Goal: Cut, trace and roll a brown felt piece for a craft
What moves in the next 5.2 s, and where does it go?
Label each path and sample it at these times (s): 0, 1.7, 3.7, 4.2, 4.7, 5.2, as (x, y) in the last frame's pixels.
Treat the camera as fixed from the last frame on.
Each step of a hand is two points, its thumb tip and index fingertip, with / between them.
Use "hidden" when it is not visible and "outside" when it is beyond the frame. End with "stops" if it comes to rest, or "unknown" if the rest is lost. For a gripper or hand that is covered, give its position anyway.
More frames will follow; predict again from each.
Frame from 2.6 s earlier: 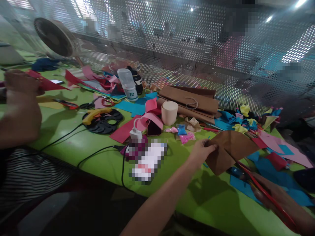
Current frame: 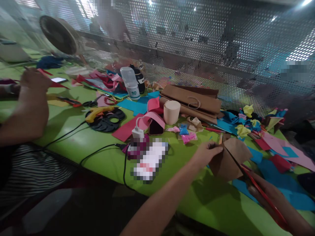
brown felt piece: (230, 159) (229, 162) (224, 166) (215, 147) (218, 149) (219, 149)
red-handled scissors: (254, 182) (250, 183) (252, 179) (282, 175) (288, 192) (288, 192)
left hand: (223, 149)/(221, 152) (224, 151)/(223, 154) (225, 152)/(224, 154) (214, 140)/(209, 134) (215, 145)/(212, 138) (216, 145)/(214, 139)
right hand: (245, 183)/(238, 169) (245, 186)/(236, 171) (244, 179)/(238, 169) (285, 182)/(282, 174) (246, 167)/(243, 156) (243, 161)/(240, 153)

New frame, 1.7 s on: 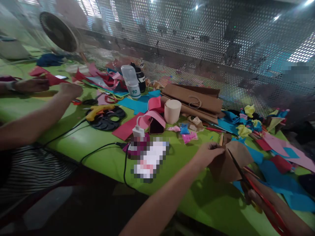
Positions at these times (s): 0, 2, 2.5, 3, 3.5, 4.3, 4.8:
brown felt piece: (230, 162) (225, 166) (216, 147) (219, 149) (220, 149) (226, 158) (236, 163)
brown felt offcut: hidden hidden (247, 168) (241, 167) (240, 169) (253, 155) (253, 155)
red-handled scissors: (251, 184) (253, 180) (282, 176) (287, 192) stops
left hand: (225, 151)/(224, 154) (226, 152)/(225, 154) (215, 140)/(210, 134) (216, 145)/(213, 138) (217, 145)/(215, 139) (227, 155)/(222, 148) (215, 171)/(217, 168)
right hand: (246, 187)/(237, 171) (245, 179)/(239, 169) (286, 183)/(283, 175) (246, 167)/(244, 156) (244, 161)/(241, 154) (236, 156)/(233, 152) (245, 166)/(242, 161)

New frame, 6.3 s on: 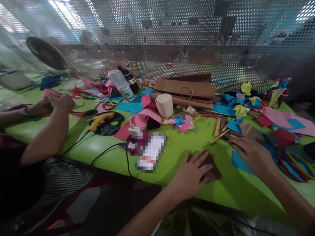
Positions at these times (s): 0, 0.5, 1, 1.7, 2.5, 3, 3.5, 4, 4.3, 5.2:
yellow pencil: (220, 136) (212, 138) (232, 147) (230, 149) (228, 149) (230, 150) (231, 151) (232, 154) (234, 158) (238, 167)
right hand: (235, 146)/(229, 141) (223, 135)/(216, 136) (236, 148)/(231, 146) (224, 151)/(227, 156) (224, 153)/(226, 157) (224, 154)/(228, 158) (225, 156)/(228, 161) (226, 160)/(231, 166) (228, 165)/(232, 170) (231, 174)/(237, 182)

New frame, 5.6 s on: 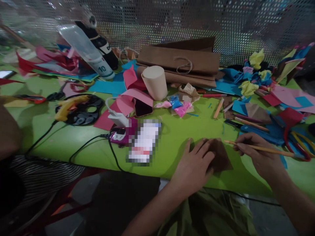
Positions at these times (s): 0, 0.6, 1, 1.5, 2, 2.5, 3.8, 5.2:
yellow pencil: (260, 148) (246, 142) (247, 145) (254, 157) (262, 172) (267, 163) (250, 157) (237, 143)
left hand: (216, 167)/(216, 156) (217, 166)/(215, 157) (217, 166)/(215, 156) (214, 166)/(215, 156) (216, 167)/(215, 156) (212, 169)/(216, 156) (212, 169)/(213, 156) (211, 172)/(211, 158)
right hand: (236, 142)/(235, 142) (226, 138)/(229, 141) (227, 140)/(231, 145) (231, 153)/(236, 158) (237, 165)/(242, 172) (239, 156)/(242, 159) (228, 152)/(231, 157) (218, 139)/(222, 142)

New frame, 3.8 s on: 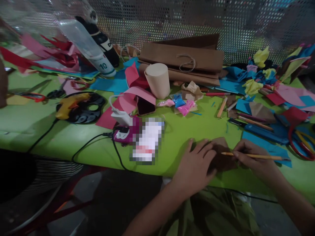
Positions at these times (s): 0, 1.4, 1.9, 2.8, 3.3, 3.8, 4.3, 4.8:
yellow pencil: (255, 156) (242, 142) (243, 145) (261, 176) (240, 146) (240, 147) (251, 165) (260, 173)
left hand: (217, 169)/(217, 155) (216, 171)/(216, 157) (216, 171)/(214, 157) (210, 166)/(213, 157) (212, 169)/(213, 157) (211, 169)/(211, 158) (207, 168)/(211, 158) (206, 169)/(212, 159)
right hand: (232, 152)/(236, 156) (223, 138)/(227, 141) (223, 140)/(227, 144) (236, 168)/(240, 174) (220, 142)/(223, 145) (220, 143)/(224, 147) (227, 160)/(231, 165) (233, 166)/(237, 171)

